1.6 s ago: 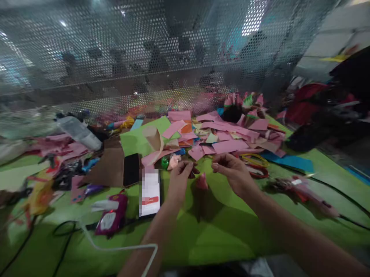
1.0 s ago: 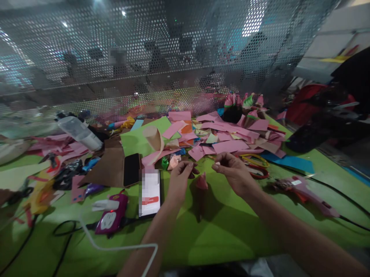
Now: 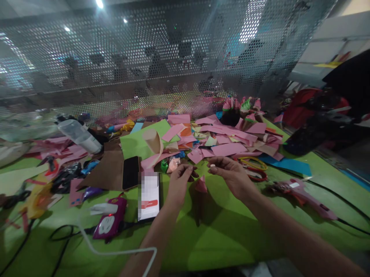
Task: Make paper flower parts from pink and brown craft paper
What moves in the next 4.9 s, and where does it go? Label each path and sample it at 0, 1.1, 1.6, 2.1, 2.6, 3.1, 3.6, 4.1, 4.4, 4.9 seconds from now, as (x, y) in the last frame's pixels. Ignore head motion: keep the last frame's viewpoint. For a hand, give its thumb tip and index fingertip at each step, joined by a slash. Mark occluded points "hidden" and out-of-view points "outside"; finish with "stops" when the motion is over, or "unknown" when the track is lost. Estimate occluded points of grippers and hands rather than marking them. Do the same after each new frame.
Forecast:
right hand: (210, 168)/(209, 162) (210, 168)/(212, 167) (215, 160)/(216, 173) (212, 163)/(208, 168) (208, 171)/(210, 166) (209, 172)/(210, 166) (209, 167)/(211, 169) (211, 165)/(211, 169) (210, 165)/(205, 164) (210, 166)/(207, 164)

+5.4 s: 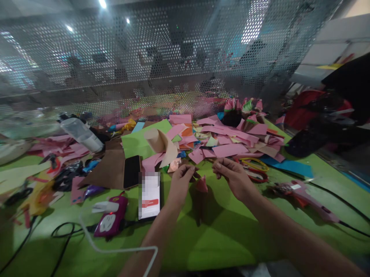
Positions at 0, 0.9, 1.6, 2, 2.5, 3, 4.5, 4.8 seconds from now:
pink layered paper flower with brown base: (201, 185) (201, 185) (202, 187) (203, 184) (197, 171) (192, 168) stops
left hand: (197, 167)/(198, 172) (198, 171)/(198, 172) (209, 190)/(200, 171) (206, 191)/(198, 169) (206, 176)/(196, 161) (203, 169)/(198, 163) stops
right hand: (214, 165)/(215, 169) (212, 167)/(214, 170) (211, 167)/(212, 169) (212, 167)/(209, 160) (216, 163)/(215, 162) (216, 162)/(213, 162) (216, 162)/(217, 166) (214, 164)/(211, 160)

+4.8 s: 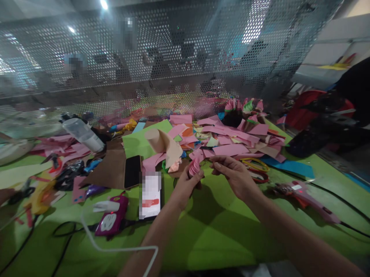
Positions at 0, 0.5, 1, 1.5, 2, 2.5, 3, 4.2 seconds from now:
pink layered paper flower with brown base: (194, 168) (194, 168) (194, 167) (198, 169) (206, 174) stops
left hand: (204, 170)/(199, 163) (204, 170)/(199, 162) (205, 170)/(200, 163) (209, 175)/(203, 165) (214, 179)/(211, 166) stops
right hand: (214, 164)/(212, 160) (214, 165)/(219, 165) (216, 163)/(219, 167) (216, 164)/(215, 160) (217, 161)/(218, 157) (215, 163)/(215, 159) stops

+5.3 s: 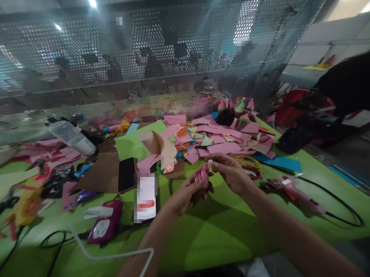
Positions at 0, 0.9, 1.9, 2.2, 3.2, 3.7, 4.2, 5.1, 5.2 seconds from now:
pink layered paper flower with brown base: (202, 175) (201, 175) (202, 178) (202, 177) (203, 176) (201, 174) (191, 167) (195, 163) (196, 162)
left hand: (207, 179)/(212, 172) (209, 181)/(208, 166) (201, 175)/(217, 177) (202, 176)/(216, 177) (212, 184)/(208, 166) (209, 181)/(206, 166) (197, 171)/(196, 160) (205, 177)/(200, 166) (205, 176)/(200, 166)
right hand: (210, 165)/(208, 159) (208, 164)/(209, 162) (210, 168)/(208, 161) (210, 167)/(210, 166) (207, 166)/(208, 161) (207, 166)/(206, 158) (207, 165)/(207, 162) (200, 179)/(200, 176) (200, 180)/(200, 176)

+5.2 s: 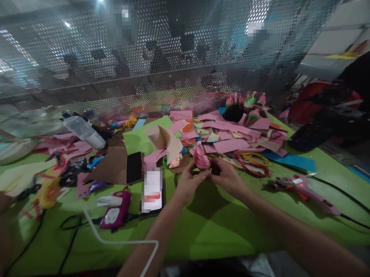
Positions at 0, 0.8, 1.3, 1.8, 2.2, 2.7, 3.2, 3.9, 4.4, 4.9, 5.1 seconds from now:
pink layered paper flower with brown base: (201, 158) (201, 157) (201, 154) (206, 151) (200, 154) (199, 154) (198, 155) (198, 155) (198, 155) hidden hidden
peach paper flower: (175, 162) (175, 162) (175, 162) (175, 162) (175, 162) (175, 162) (176, 161) (177, 159) (181, 151) (208, 156) (208, 156)
left hand: (210, 171)/(206, 161) (188, 158)/(187, 159) (204, 167)/(201, 161) (217, 164)/(208, 151) (211, 165)/(205, 156) (204, 165)/(200, 164) (186, 160)/(183, 163) (178, 166)/(174, 157) (181, 158)/(180, 156) (210, 167)/(201, 162) (211, 169)/(203, 162)

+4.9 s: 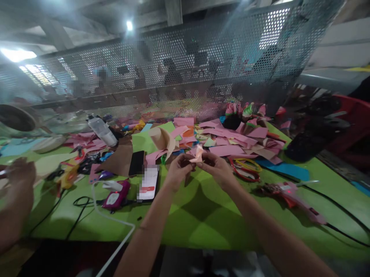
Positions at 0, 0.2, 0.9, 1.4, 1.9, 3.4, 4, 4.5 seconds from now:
peach paper flower: (198, 155) (197, 156) (193, 160) (191, 159) (198, 164) (201, 165) (201, 162) (201, 160)
left hand: (197, 164)/(191, 160) (198, 166)/(193, 160) (199, 161)/(201, 161) (194, 160)/(196, 165) (198, 166)/(199, 173) (197, 169)/(201, 172) (199, 165)/(202, 169) (197, 165)/(200, 168)
right hand: (196, 163)/(195, 157) (196, 163)/(197, 161) (194, 166)/(196, 164) (199, 164)/(200, 159) (198, 163)/(198, 163) (197, 164)/(202, 165) (202, 161)/(204, 161) (204, 158)/(206, 160)

